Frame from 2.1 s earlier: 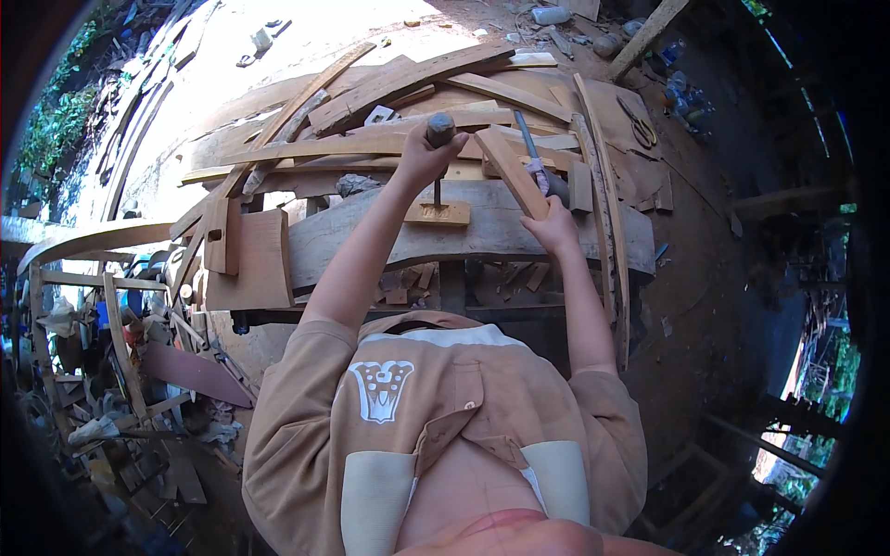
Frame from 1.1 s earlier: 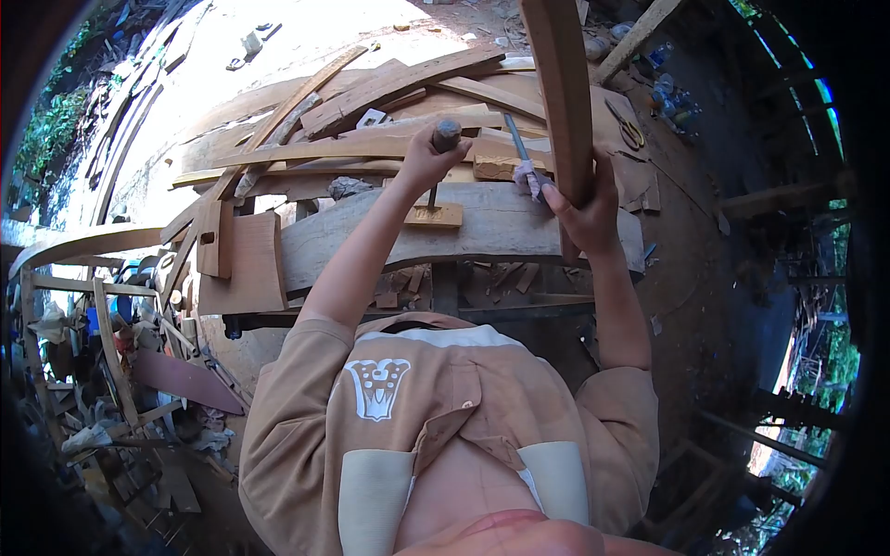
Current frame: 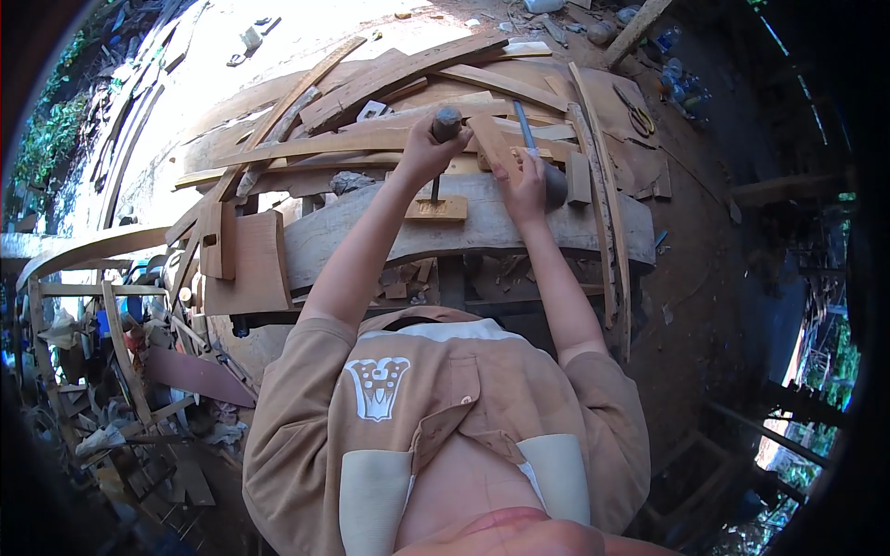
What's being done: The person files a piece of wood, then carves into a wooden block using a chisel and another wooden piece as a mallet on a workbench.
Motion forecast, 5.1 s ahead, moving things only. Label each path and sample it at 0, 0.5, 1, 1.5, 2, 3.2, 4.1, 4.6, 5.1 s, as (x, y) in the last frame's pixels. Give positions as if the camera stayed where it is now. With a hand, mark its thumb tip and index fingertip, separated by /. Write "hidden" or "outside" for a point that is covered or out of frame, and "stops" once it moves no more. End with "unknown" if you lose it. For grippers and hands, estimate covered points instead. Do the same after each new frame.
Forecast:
chisel with dark wooden handle: (439, 158) (445, 148) (442, 143) (469, 145) (494, 160) (442, 158) (434, 164) (446, 166) (437, 165)
left hand: (470, 134)/(458, 133) (438, 209)/(424, 168) (432, 221)/(421, 187) unknown
right hand: (492, 169)/(518, 146) (431, 101)/(441, 109) (426, 100)/(437, 108) (477, 102)/(482, 112) (519, 123)/(523, 128) (434, 127)/(442, 131) (408, 140)/(423, 139) (469, 149)/(478, 110) (509, 221)/(550, 205)

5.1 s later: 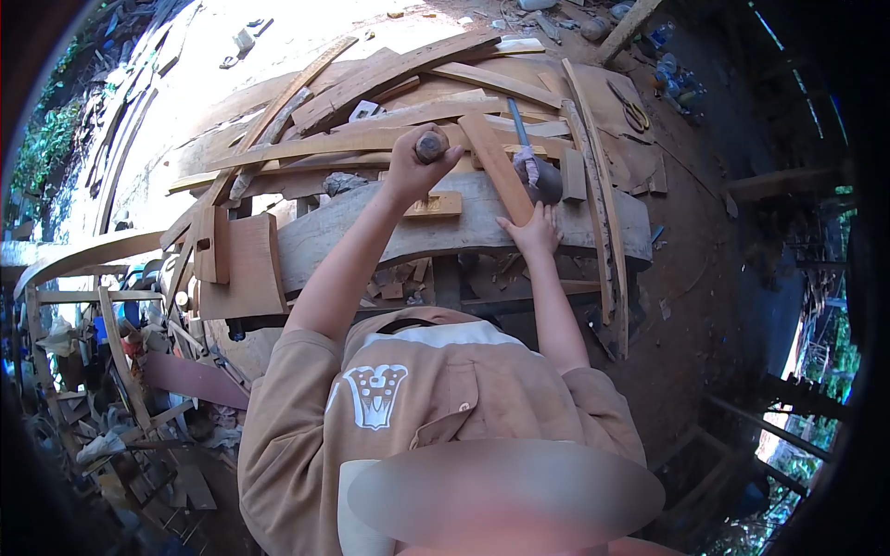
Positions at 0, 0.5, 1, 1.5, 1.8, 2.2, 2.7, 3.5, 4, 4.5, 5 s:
long wooden stick mallet: (498, 172) (527, 100) (559, 116) (632, 115) (550, 124) (542, 121) (617, 109) (609, 119) (576, 122) (536, 175) (492, 186)
left hand: (461, 151)/(445, 155) (462, 143)/(445, 147) (463, 144)/(444, 145) (466, 143)/(446, 142) (467, 143)/(446, 144) (470, 146)/(449, 142) (471, 147)/(451, 143) (478, 150)/(460, 143) (479, 149)/(462, 143) (475, 152)/(455, 149) (455, 141)/(458, 147)
right hand: (503, 219)/(544, 202) (529, 178)/(558, 154) (553, 230)/(579, 191) (563, 218)/(586, 189) (550, 232)/(572, 196) (543, 231)/(561, 197) (558, 219)/(579, 192) (571, 229)/(598, 199) (553, 225)/(569, 194) (535, 223)/(555, 213) (501, 221)/(519, 201)

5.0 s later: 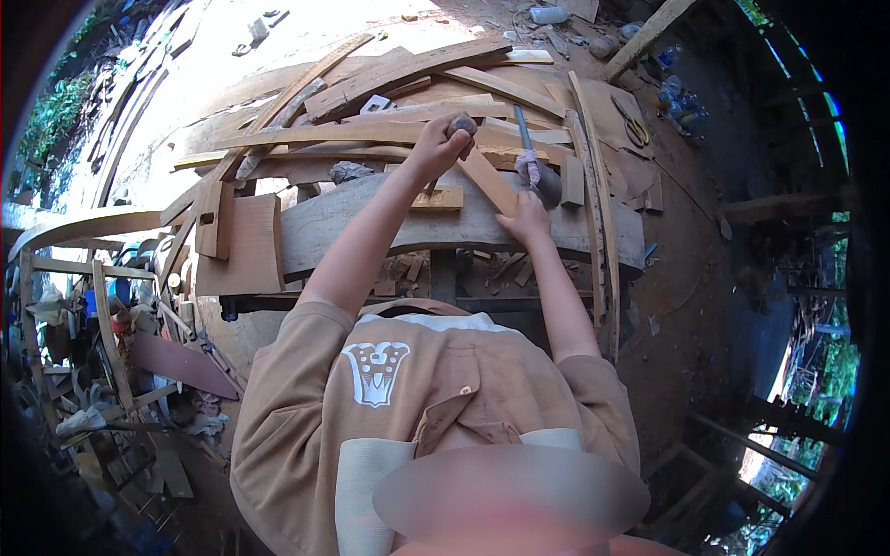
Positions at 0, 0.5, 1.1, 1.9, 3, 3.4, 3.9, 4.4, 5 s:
chisel with dark wooden handle: (448, 153) (448, 156) (432, 152) (427, 130) (436, 150) (431, 148) (440, 149) (442, 150) (435, 148)
left hand: (467, 131)/(468, 139) (482, 152)/(469, 141) (429, 221)/(419, 167) unknown
right hand: (500, 218)/(519, 201) (493, 134)/(490, 118) (433, 129)/(437, 112) (415, 88)/(424, 93) (439, 114)/(447, 119) (422, 114)/(435, 118) (430, 124)/(441, 120) (443, 138)/(454, 104) (459, 132)/(462, 109)

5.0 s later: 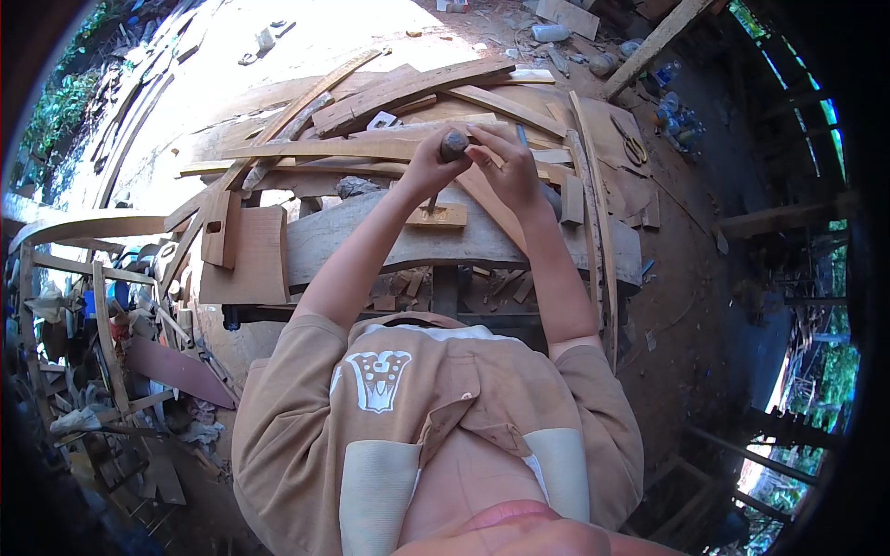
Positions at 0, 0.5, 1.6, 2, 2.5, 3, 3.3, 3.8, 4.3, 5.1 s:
long wooden stick mallet: (491, 199) (491, 199) (491, 199) (491, 199) (491, 199) (491, 199) (491, 199) (491, 199) (536, 139) (514, 162)
left hand: (472, 157)/(463, 148) (467, 158)/(460, 147) (473, 165)/(447, 143) (468, 144)/(442, 123) (455, 136)/(455, 117) (447, 127)/(446, 115) (446, 132)/(450, 120) (460, 150)/(456, 142) (461, 153)/(448, 148) (467, 160)/(454, 155)
right hand: (468, 152)/(471, 131) (513, 184)/(517, 173) (516, 236)/(531, 219) (515, 236)/(531, 220) (508, 242)/(530, 218) (509, 241)/(531, 218) unknown

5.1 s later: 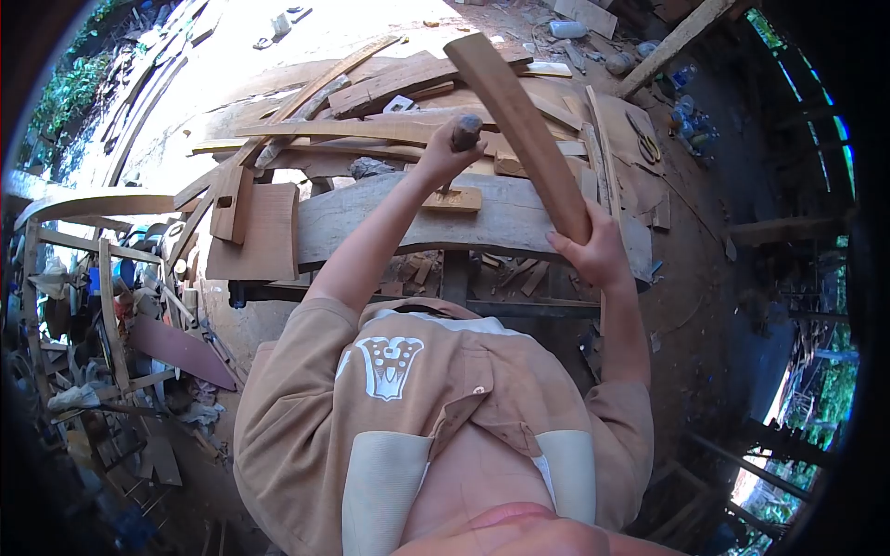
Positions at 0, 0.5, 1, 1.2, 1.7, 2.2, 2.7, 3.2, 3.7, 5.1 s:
chisel with dark wooden handle: (458, 153) (462, 154) (467, 153) (465, 150) (464, 146) (462, 149) (455, 145) (456, 144) (458, 156) (441, 145)
long wooden stick mallet: (533, 143) (612, 119) (580, 113) (580, 110) (608, 100) (519, 131) (534, 116) (577, 105) (520, 138) (516, 187)
left hand: (484, 142)/(472, 136) (493, 147)/(480, 138) (500, 145)/(490, 133) (498, 144)/(487, 133) (493, 140)/(487, 124) (494, 140)/(487, 128) (484, 130)/(472, 125) (484, 128)/(471, 122) (487, 134)/(477, 125) (466, 114)/(453, 114)
right hand: (550, 235)/(569, 203) (577, 217)/(600, 187) (563, 207)/(580, 178) (571, 200)/(586, 171) (564, 182)/(583, 153) (542, 193)/(560, 174) (541, 191)/(564, 173) (551, 179)/(565, 160) (538, 193)/(552, 177) (458, 228)/(465, 200)

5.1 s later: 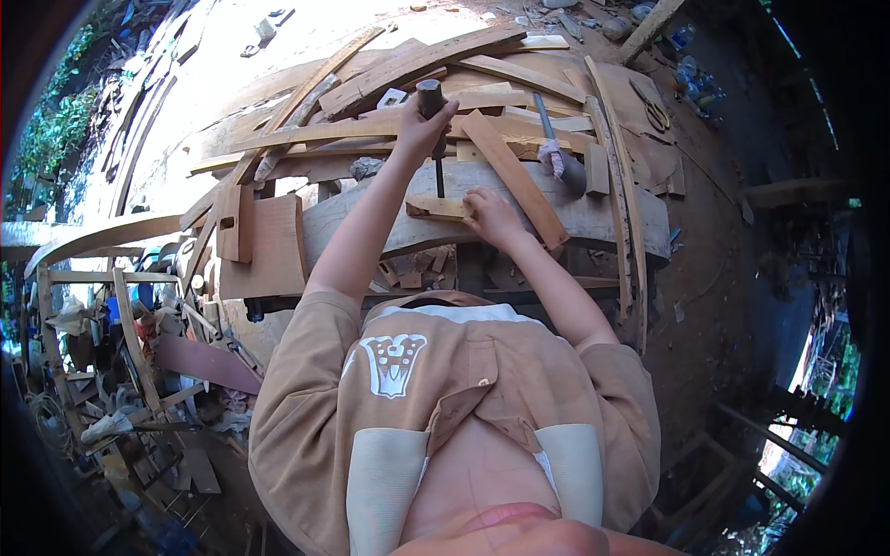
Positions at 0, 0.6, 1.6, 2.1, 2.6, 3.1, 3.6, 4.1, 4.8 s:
chisel with dark wooden handle: (435, 140) (439, 134) (449, 155) (467, 166) (464, 158) (465, 157) (465, 153) stops
long wooden stick mallet: (516, 178) (516, 178) (516, 178) (516, 178) (516, 178) (520, 179) (586, 103) (514, 145) (523, 119)
small yellowish wooden block: (439, 208) (451, 197) stops
left hand: (458, 105)/(444, 106) (460, 100)/(447, 101) (476, 139)/(465, 137) (496, 162)/(484, 156) (493, 154)/(482, 143) (494, 151)/(485, 138) (493, 148)/(484, 135) (492, 151)/(485, 134) (490, 140)/(482, 128)
right hand: (466, 222)/(469, 192) (480, 214)/(477, 203) (481, 212)/(476, 201) unknown

